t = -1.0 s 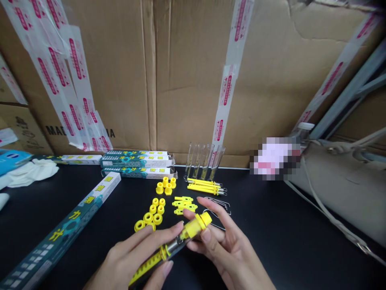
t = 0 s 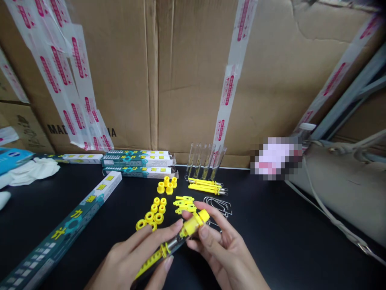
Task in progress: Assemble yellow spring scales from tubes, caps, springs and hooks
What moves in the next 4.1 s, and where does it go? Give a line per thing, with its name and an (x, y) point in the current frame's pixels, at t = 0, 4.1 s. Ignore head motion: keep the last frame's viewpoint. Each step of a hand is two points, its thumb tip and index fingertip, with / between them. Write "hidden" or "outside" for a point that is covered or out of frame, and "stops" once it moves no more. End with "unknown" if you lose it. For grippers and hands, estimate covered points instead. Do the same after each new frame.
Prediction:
yellow spring scale with clear tube: (164, 251) (200, 256)
right hand: (198, 226)/(194, 205) (216, 200)/(204, 193)

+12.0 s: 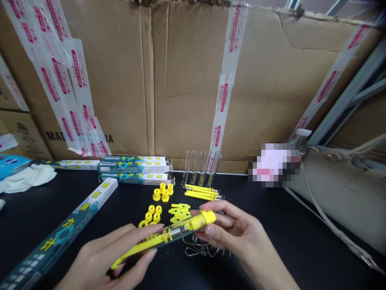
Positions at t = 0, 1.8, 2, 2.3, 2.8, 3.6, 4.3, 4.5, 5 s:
yellow spring scale with clear tube: (164, 238) (147, 221) (147, 221) (144, 227) (143, 236) (143, 243) (136, 250) (138, 253) (136, 257)
U-shaped metal wire handle: hidden hidden hidden hidden (212, 213) (193, 237) (188, 245) (187, 248) (190, 254)
left hand: (150, 249)/(159, 228) (140, 225)/(145, 214) (141, 227)/(142, 216) (143, 233)/(143, 223) (149, 241)/(155, 223) (165, 232)/(168, 230) (167, 237)/(170, 238) (169, 243)/(172, 243) (178, 259)/(171, 246)

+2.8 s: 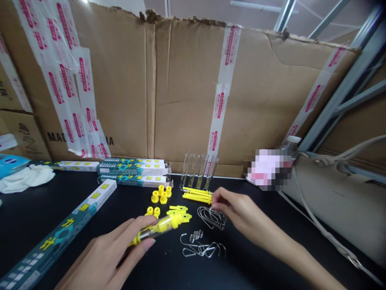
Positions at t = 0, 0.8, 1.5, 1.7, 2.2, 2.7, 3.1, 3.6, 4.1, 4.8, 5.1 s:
yellow spring scale with clear tube: (142, 236) (141, 243) (133, 251) (136, 254) (135, 256) (138, 257) (138, 262) (136, 264) (138, 265) (138, 261) (136, 261)
U-shaped metal wire handle: (209, 214) (190, 236) (185, 244) (184, 248) (187, 254) (189, 256) (197, 256) (194, 249) (191, 258) (189, 257) (188, 261)
left hand: (147, 241)/(154, 224) (163, 232)/(166, 231) (165, 238)/(168, 240) (166, 244)/(169, 245) (175, 257)/(168, 247) (180, 267)/(171, 248) (171, 260)/(174, 251) (174, 256)/(177, 255) (170, 267)/(171, 259) (173, 260)/(171, 262) (178, 263)/(169, 260)
right hand: (214, 202)/(212, 209) (188, 224)/(202, 231) (182, 241)/(190, 243) (182, 243)/(183, 251) (188, 246)/(178, 242) (191, 241)/(183, 243) (189, 237)/(178, 241) (184, 251)/(176, 245) (192, 256)/(179, 239) (190, 254)/(181, 243) (191, 252)/(194, 266)

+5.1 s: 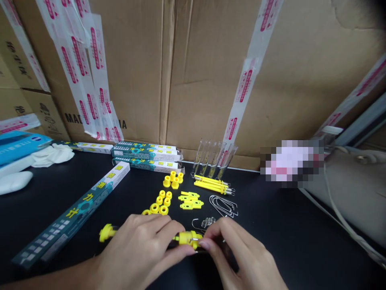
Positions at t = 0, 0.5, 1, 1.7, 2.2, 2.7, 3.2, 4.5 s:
yellow spring scale with clear tube: (151, 237) (143, 251) (141, 253) (141, 251) (140, 259) (146, 254) (149, 251) (151, 240)
U-shaped metal wire handle: (201, 243) (198, 255) (199, 248) (197, 247) (204, 251) (205, 257) hidden hidden
left hand: (193, 245)/(182, 240) (185, 253)/(184, 242) (184, 250)/(185, 235) (184, 249)/(184, 237) (183, 249)/(185, 238) (189, 259)/(190, 240) (186, 252)/(195, 228) (186, 245)/(185, 224)
right hand: (205, 236)/(208, 249) (194, 239)/(203, 280) (202, 235)/(208, 263) (193, 232)/(205, 257) (203, 243)/(207, 255) (190, 234)/(209, 268) (230, 190)/(230, 179) outside/(185, 221)

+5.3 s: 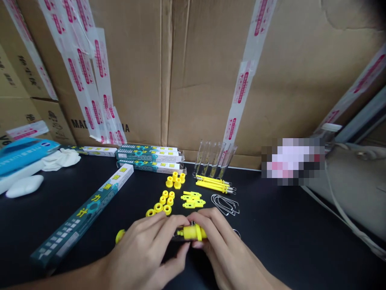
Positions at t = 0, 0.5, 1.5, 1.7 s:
yellow spring scale with clear tube: (160, 235) (167, 223) (184, 200) (196, 195)
U-shaped metal wire handle: hidden hidden (232, 207) (243, 200)
left hand: (182, 235)/(188, 231) (171, 225)/(168, 226) (147, 199)/(157, 194) (150, 192)/(154, 192)
right hand: (203, 237)/(185, 223) (212, 229)/(194, 218) (229, 205)/(218, 199) (242, 197)/(229, 192)

